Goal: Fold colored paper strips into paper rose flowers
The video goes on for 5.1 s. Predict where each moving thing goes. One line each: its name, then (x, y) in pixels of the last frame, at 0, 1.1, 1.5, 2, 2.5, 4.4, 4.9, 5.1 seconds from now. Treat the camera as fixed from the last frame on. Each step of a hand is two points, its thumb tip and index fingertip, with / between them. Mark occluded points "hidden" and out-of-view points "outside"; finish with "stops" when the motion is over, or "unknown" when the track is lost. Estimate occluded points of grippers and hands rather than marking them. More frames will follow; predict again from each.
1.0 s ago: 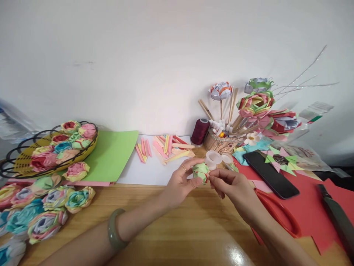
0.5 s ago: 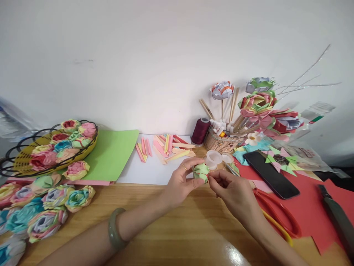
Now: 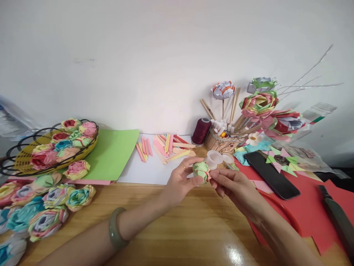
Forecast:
green, pink and red paper rose: (201, 172) (205, 177) (204, 175) (203, 175) (195, 163) (200, 168) stops
left hand: (205, 178)/(204, 160) (208, 184)/(208, 166) (206, 182)/(206, 164) (206, 183)/(206, 168) (195, 164)/(194, 153) (198, 167)/(200, 158) stops
right hand: (210, 173)/(209, 181) (206, 183)/(210, 186) (208, 178)/(207, 184) (201, 182)/(210, 186) (209, 174)/(202, 164) unknown

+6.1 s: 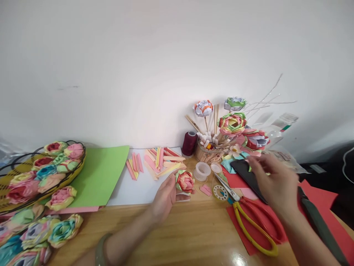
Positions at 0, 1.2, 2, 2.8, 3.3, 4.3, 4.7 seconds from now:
green, pink and red paper rose: (185, 181) (177, 173) (180, 177) (179, 176) (182, 180) (179, 176) (180, 177)
left hand: (175, 173)/(184, 170) (177, 179)/(174, 163) (178, 176)/(180, 165) (180, 183)/(180, 165) stops
right hand: (247, 159)/(243, 161) (183, 178)/(182, 185) (185, 183)/(185, 188) (184, 177)/(185, 185) (189, 182)/(185, 188) (188, 177)/(184, 182) (187, 179)/(188, 187)

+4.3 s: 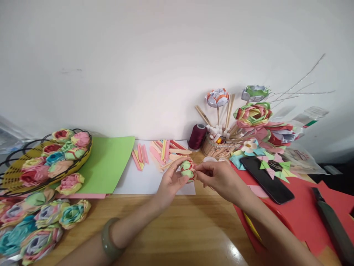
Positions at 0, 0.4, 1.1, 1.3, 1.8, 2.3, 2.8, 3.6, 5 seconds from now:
green, pink and red paper rose: (188, 170) (189, 171) (187, 170) (187, 170) (188, 171) (188, 170) (189, 171) (189, 168) (182, 161)
left hand: (189, 175)/(188, 159) (189, 176)/(188, 159) (189, 176)/(187, 159) (188, 175)/(186, 158) (189, 177)/(188, 159) (189, 176)/(188, 159) (191, 180)/(189, 160) (187, 175)/(186, 155) (178, 164)/(181, 151)
right hand: (196, 172)/(191, 176) (196, 173)/(196, 181) (195, 170)/(195, 176) (194, 167)/(195, 178) (192, 170)/(194, 176) (192, 169)/(191, 175) (192, 173)/(195, 179) (191, 172)/(195, 178) (191, 167)/(186, 161)

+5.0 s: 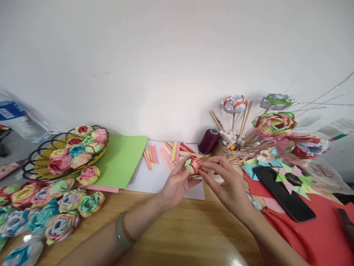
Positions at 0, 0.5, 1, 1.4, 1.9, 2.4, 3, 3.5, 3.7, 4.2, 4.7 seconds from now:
green, pink and red paper rose: (194, 166) (193, 167) (194, 172) (193, 171) (192, 172) (193, 171) (194, 173) (193, 174) (192, 173) (194, 174) (194, 176)
left hand: (190, 168)/(193, 155) (190, 167)/(194, 158) (188, 164)/(197, 161) (188, 167)/(194, 162) (188, 168)/(193, 161) (188, 167)/(194, 161) (191, 169)/(196, 163) stops
right hand: (203, 171)/(198, 165) (199, 175)/(195, 173) (199, 173)/(197, 175) (199, 174)/(197, 175) (201, 175)/(197, 176) (202, 175)/(198, 176) (200, 177)/(199, 183) (200, 177)/(200, 182) (200, 177)/(196, 178) stops

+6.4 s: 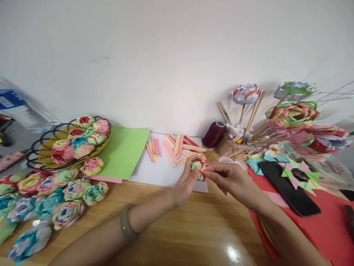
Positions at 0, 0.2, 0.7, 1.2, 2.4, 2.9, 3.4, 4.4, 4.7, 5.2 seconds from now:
thin wooden toothpick: hidden hidden hidden hidden (208, 159) (204, 166) (204, 167) (207, 166) hidden hidden
left hand: (197, 165)/(201, 157) (198, 166)/(202, 157) (198, 167)/(203, 159) (194, 162)/(202, 158) (185, 153)/(202, 158) (188, 156)/(200, 158) (194, 163)/(200, 154) (198, 168)/(199, 150) stops
right hand: (204, 171)/(201, 179) (203, 172)/(203, 179) (202, 174)/(202, 179) (200, 172)/(200, 179) (216, 163)/(209, 159) (205, 168)/(200, 172) (206, 166)/(202, 172) (207, 166)/(206, 174) stops

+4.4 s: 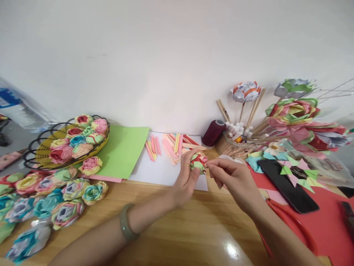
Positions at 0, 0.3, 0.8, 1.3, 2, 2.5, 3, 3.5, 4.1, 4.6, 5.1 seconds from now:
green, pink and red paper rose: (199, 163) (199, 164) (199, 164) (199, 164) (199, 164) (200, 164) (203, 169) (203, 168) (199, 164) (200, 166) (199, 173)
thin wooden toothpick: (206, 165) hidden hidden hidden hidden hidden hidden hidden (209, 164) (206, 154) hidden
left hand: (197, 167)/(198, 149) (198, 167)/(200, 151) (197, 166)/(199, 149) (197, 167)/(199, 150) (198, 169)/(201, 150) (198, 169)/(201, 151) (201, 173)/(206, 154) (200, 171)/(207, 154) (192, 158)/(198, 149) (191, 157)/(202, 154) (195, 155)/(208, 166)
right hand: (207, 164)/(206, 173) (207, 164)/(208, 177) (204, 163)/(207, 174) (206, 167)/(204, 169) (206, 168)/(204, 171) (206, 166)/(204, 171) (205, 171)/(209, 177) (204, 170)/(207, 175) (221, 171)/(208, 165) (213, 164)/(206, 155) (210, 172)/(203, 174)

